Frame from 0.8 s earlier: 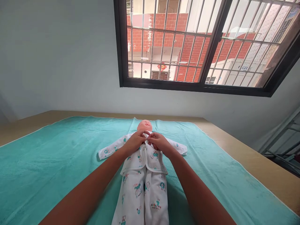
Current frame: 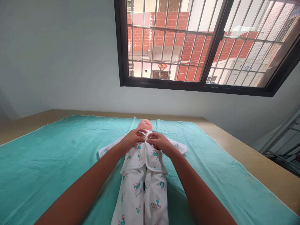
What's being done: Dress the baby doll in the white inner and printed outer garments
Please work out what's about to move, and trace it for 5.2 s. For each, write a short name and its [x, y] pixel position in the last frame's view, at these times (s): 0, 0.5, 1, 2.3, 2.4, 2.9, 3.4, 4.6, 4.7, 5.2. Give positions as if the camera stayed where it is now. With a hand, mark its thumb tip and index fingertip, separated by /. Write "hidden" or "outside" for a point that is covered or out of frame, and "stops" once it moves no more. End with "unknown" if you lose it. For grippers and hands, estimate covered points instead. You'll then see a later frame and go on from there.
left hand: [147, 140]/[148, 134] [146, 139]/[147, 136] [144, 154]/[146, 148] [144, 152]/[144, 154] [144, 152]/[144, 154] [143, 152]/[144, 153] [143, 151]/[143, 152] [146, 152]/[146, 152] [147, 153]/[146, 152] [143, 154]/[145, 151]
right hand: [148, 140]/[148, 139] [150, 137]/[151, 140] [146, 153]/[148, 148] [149, 156]/[149, 158] [153, 159]/[150, 162] [151, 155]/[149, 159] [151, 152]/[150, 155] [147, 153]/[148, 155] stops

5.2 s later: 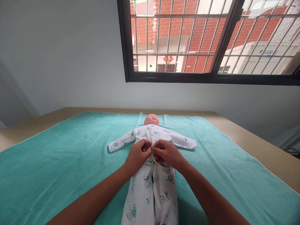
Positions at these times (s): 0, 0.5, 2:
left hand: [151, 148]/[153, 145] [152, 147]/[151, 142] [110, 132]/[110, 133]
right hand: [153, 148]/[155, 151] [153, 147]/[155, 150] [200, 136]/[199, 139]

